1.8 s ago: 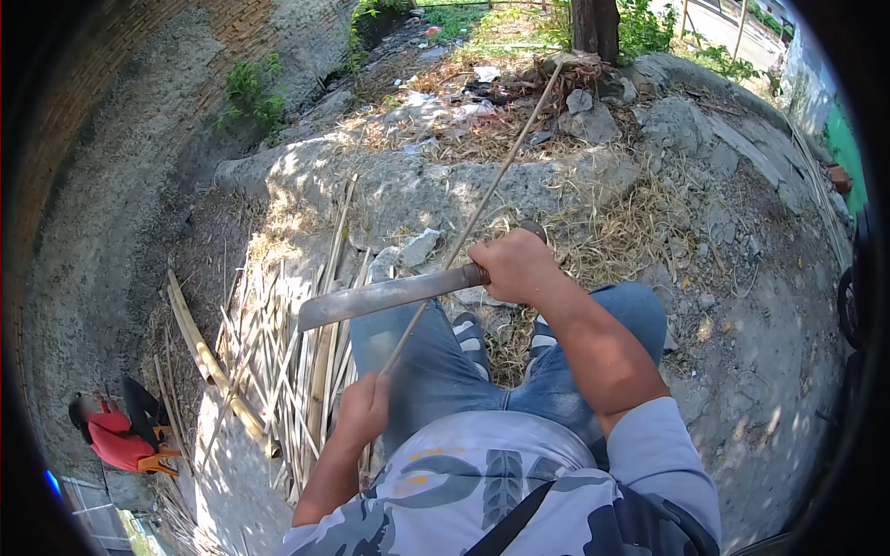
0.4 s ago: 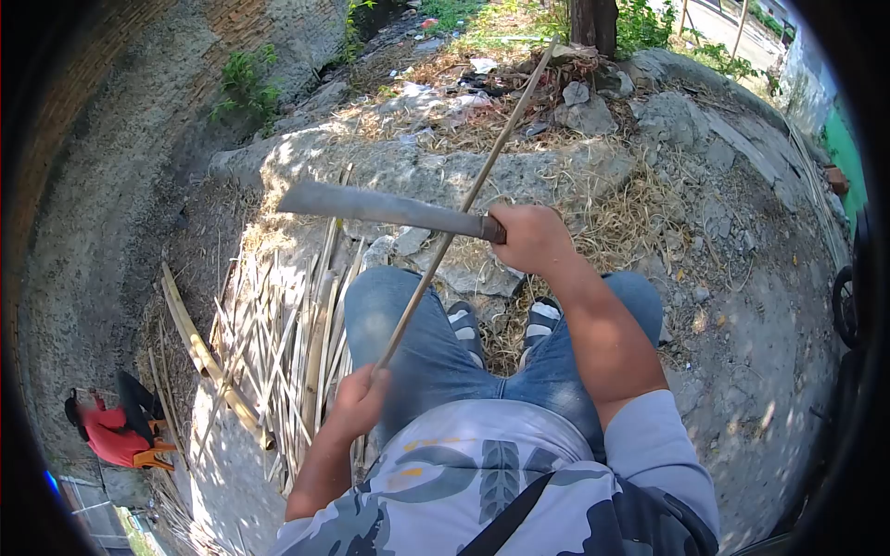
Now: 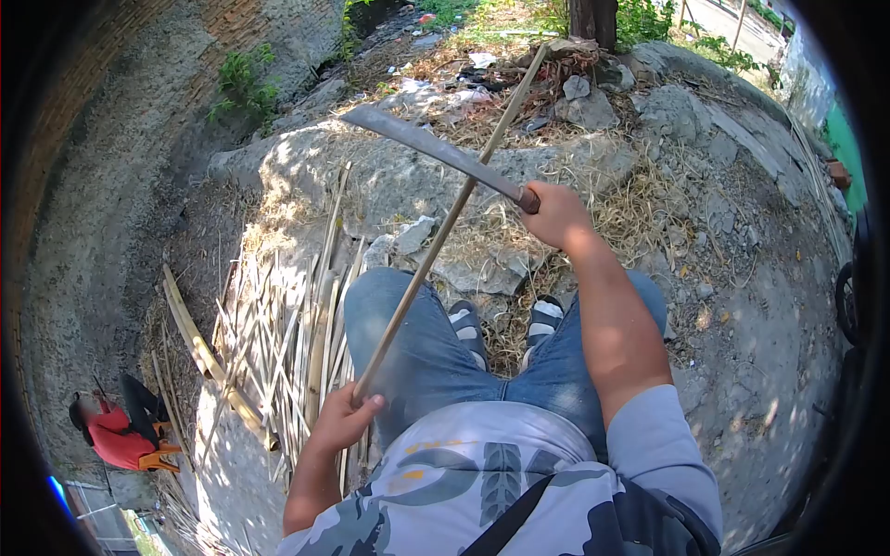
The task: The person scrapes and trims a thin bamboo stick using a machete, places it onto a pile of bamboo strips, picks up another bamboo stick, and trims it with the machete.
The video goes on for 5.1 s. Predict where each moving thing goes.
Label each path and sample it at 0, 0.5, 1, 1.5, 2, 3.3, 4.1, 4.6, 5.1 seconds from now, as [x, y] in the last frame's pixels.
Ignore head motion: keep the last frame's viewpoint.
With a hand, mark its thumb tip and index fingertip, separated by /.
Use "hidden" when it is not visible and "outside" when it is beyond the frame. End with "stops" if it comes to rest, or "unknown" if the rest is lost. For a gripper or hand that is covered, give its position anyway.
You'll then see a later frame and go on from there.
machete with a brown handle: [452, 156] [406, 280] [406, 250] [464, 160] [499, 115] [443, 218] [624, 144] [378, 133] [338, 235]
thin bamboo stick: [439, 239] [440, 234] [435, 227] [437, 243] [405, 246] [418, 249] [365, 239] [404, 212] [387, 188]
left hand: [381, 399]/[377, 397] [389, 393]/[384, 389] [386, 384]/[373, 392] [368, 391]/[350, 399] [332, 405]/[316, 416] [320, 404]/[304, 416] [331, 407]/[323, 420] [354, 381]/[347, 400] [359, 367]/[356, 374]
right hand: [524, 216]/[529, 208] [494, 260]/[488, 245] [493, 255]/[491, 243] [536, 216]/[538, 205] [546, 197]/[553, 189] [533, 220]/[535, 204] [593, 178]/[596, 182] [478, 207]/[485, 192] [448, 234]/[446, 217]

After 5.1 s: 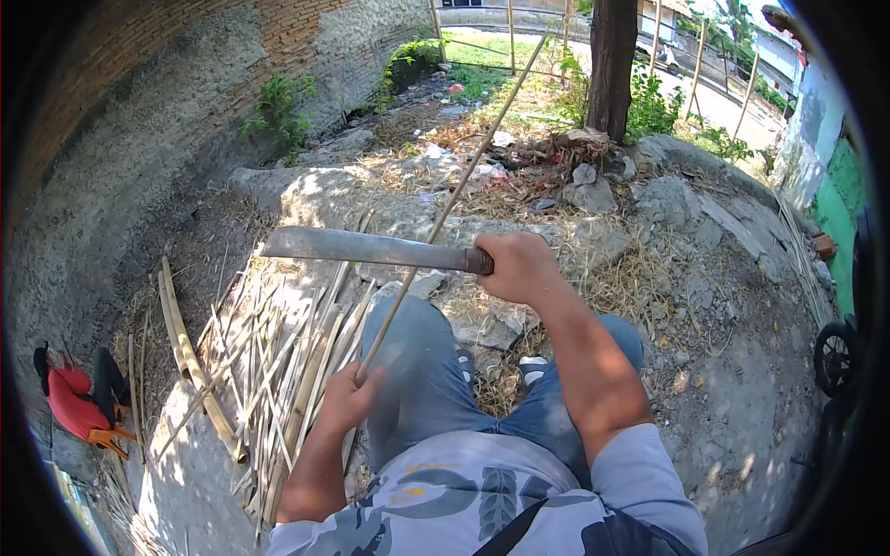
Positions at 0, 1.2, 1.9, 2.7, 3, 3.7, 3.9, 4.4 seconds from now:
machete with a brown handle: [396, 252] [432, 297] [424, 307] [431, 292] [436, 267] [445, 258] [430, 292] [454, 245]
thin bamboo stick: [437, 227] [457, 254] [453, 258] [454, 259] [454, 254] [454, 252] [455, 252] [452, 240]
left hand: [382, 372]/[374, 382] [404, 356]/[392, 364] stops
right hand: [485, 268]/[485, 254] [487, 305]/[493, 285] [476, 316]/[483, 294] [483, 302]/[497, 285] [490, 286]/[505, 274] [493, 285]/[509, 272] [484, 300]/[497, 284] [502, 274]/[518, 266]

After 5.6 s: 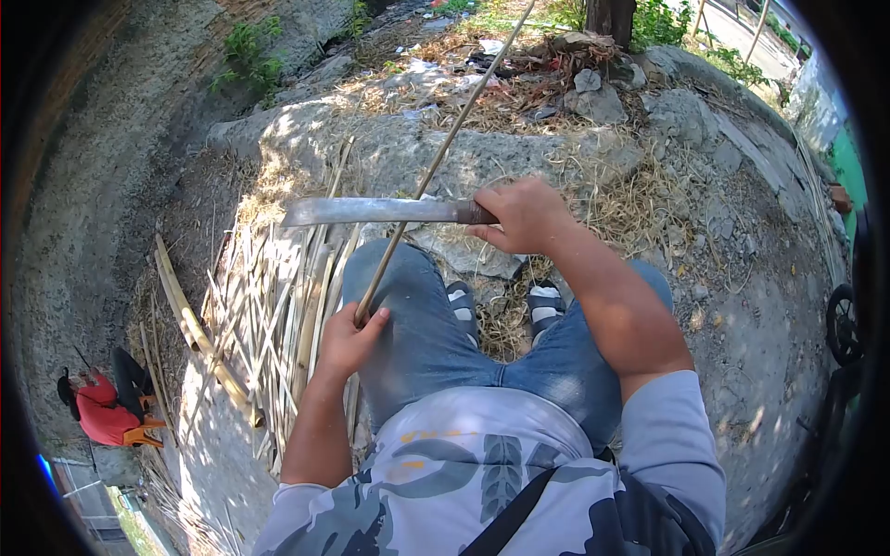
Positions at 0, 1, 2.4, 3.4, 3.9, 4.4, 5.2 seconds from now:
machete with a brown handle: [407, 210] [435, 149] [447, 129] [421, 202] [471, 124] [447, 142] [534, 92]
thin bamboo stick: [432, 170] [429, 165] [427, 159] [434, 163] [441, 172] [419, 182] [401, 234]
left hand: [387, 312]/[367, 329] [386, 310]/[367, 328] [383, 310]/[365, 328] [384, 307]/[369, 323] [387, 309]/[368, 322] [343, 338]/[330, 351] [309, 387]/[301, 404]
right hand: [477, 232]/[492, 210] [494, 196]/[513, 179] [514, 175]/[532, 157] [486, 222]/[503, 194] [523, 167]/[546, 159] [511, 187]/[530, 170] [558, 137]/[575, 150]

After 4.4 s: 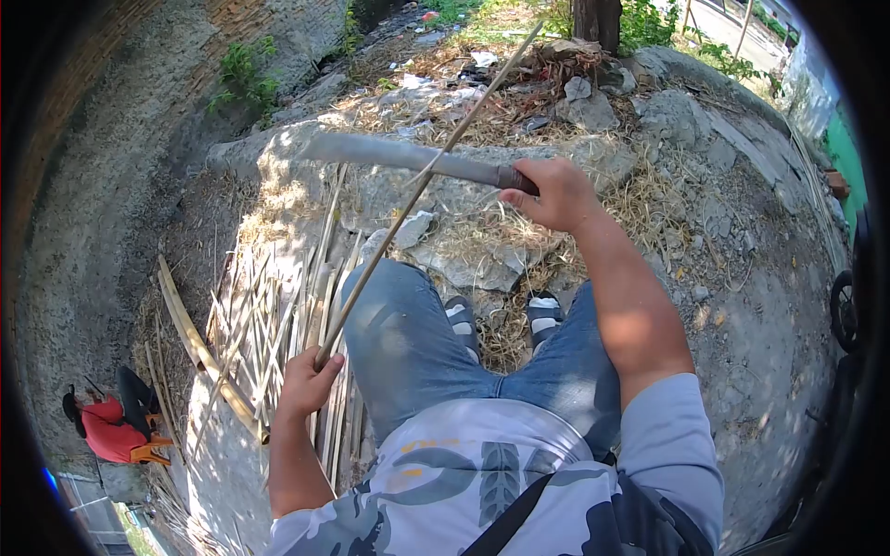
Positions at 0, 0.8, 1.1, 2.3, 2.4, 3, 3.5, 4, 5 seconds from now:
machete with a brown handle: [435, 163] [520, 106] [433, 159] [457, 148] [446, 165] [449, 163] [471, 137] [419, 219] [500, 117]
thin bamboo stick: [412, 202] [397, 253] [387, 221] [410, 232] [410, 233] [407, 241] [396, 248] [407, 254] [378, 262]
left hand: [344, 355]/[331, 369] [312, 404]/[305, 420] [334, 379]/[326, 395] [352, 394]/[345, 399] [355, 391]/[349, 397] [349, 404]/[334, 414] [335, 413]/[320, 419] [337, 413]/[321, 421] [313, 428]/[293, 434]
right hand: [499, 203]/[519, 185] [545, 150]/[563, 161] [490, 197]/[517, 189] [511, 182]/[534, 179] [500, 198]/[525, 191] [505, 197]/[530, 189] [520, 175]/[543, 174] [485, 228]/[504, 201] [543, 159]/[569, 170]

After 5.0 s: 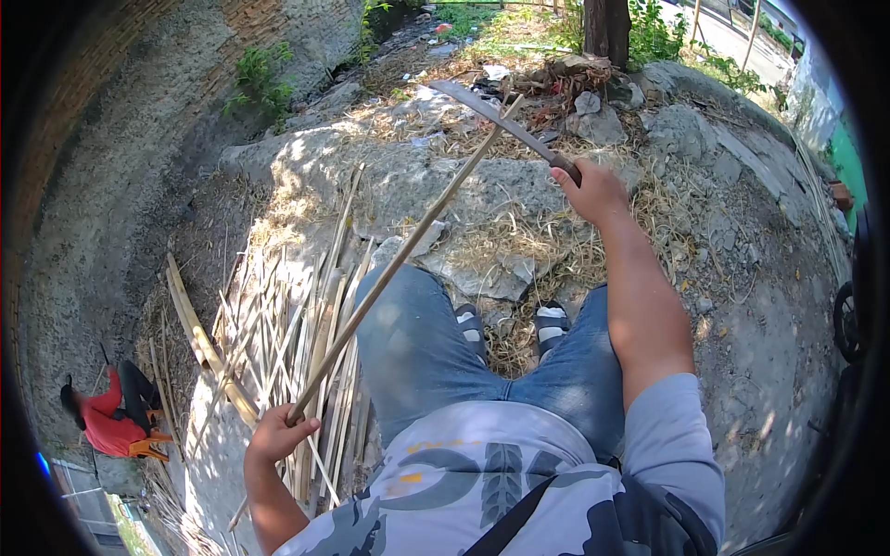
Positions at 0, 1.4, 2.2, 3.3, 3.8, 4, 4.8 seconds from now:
machete with a brown handle: [515, 129] [560, 112] [569, 102] [496, 125] [435, 209] [470, 148] [453, 188]
thin bamboo stick: [394, 265] [401, 266] [368, 212] [425, 215] [412, 197] [421, 197] [428, 205]
left hand: [321, 425]/[301, 431] [309, 441]/[290, 441] [329, 381]/[331, 384] [361, 370]/[358, 375] [371, 360]/[366, 353] [373, 361]/[366, 353] [382, 348]/[380, 356]
right hand: [554, 170]/[578, 181] [583, 154]/[599, 173] [587, 145]/[593, 170] [540, 171]/[562, 182] [498, 227]/[524, 206] [524, 189]/[552, 188] [506, 214]/[535, 207]

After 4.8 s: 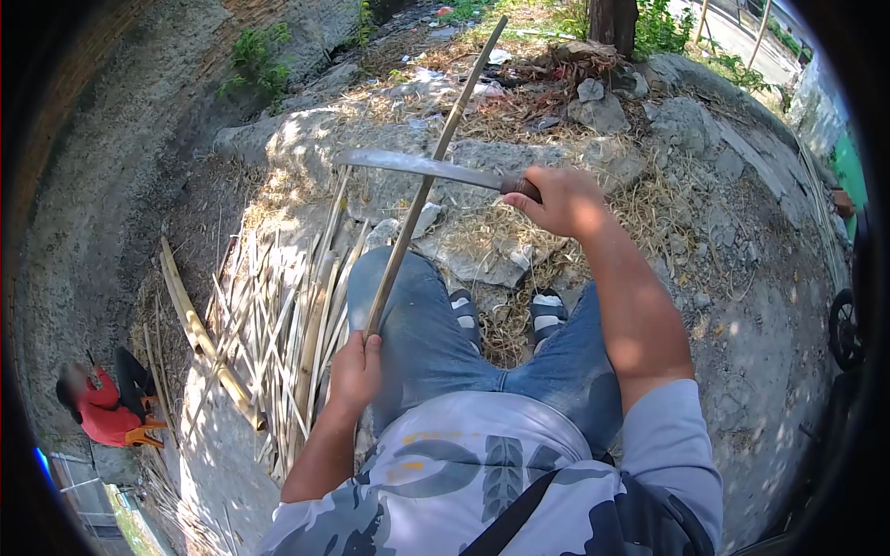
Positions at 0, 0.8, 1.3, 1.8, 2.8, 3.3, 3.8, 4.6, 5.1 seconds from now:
machete with a brown handle: [451, 171] [429, 212] [484, 143] [433, 203] [475, 158] [437, 196] [431, 201] [438, 189] [424, 228]
thin bamboo stick: [424, 188] [429, 201] [438, 200] [431, 200] [440, 198] [432, 197] stops
right hand: [505, 200]/[536, 193] [483, 230]/[512, 217] [522, 179]/[551, 188] [483, 220]/[510, 208] [512, 188]/[543, 191] [487, 218]/[517, 204] [484, 221]/[510, 208] [487, 213]/[518, 205] [477, 241]/[500, 217]

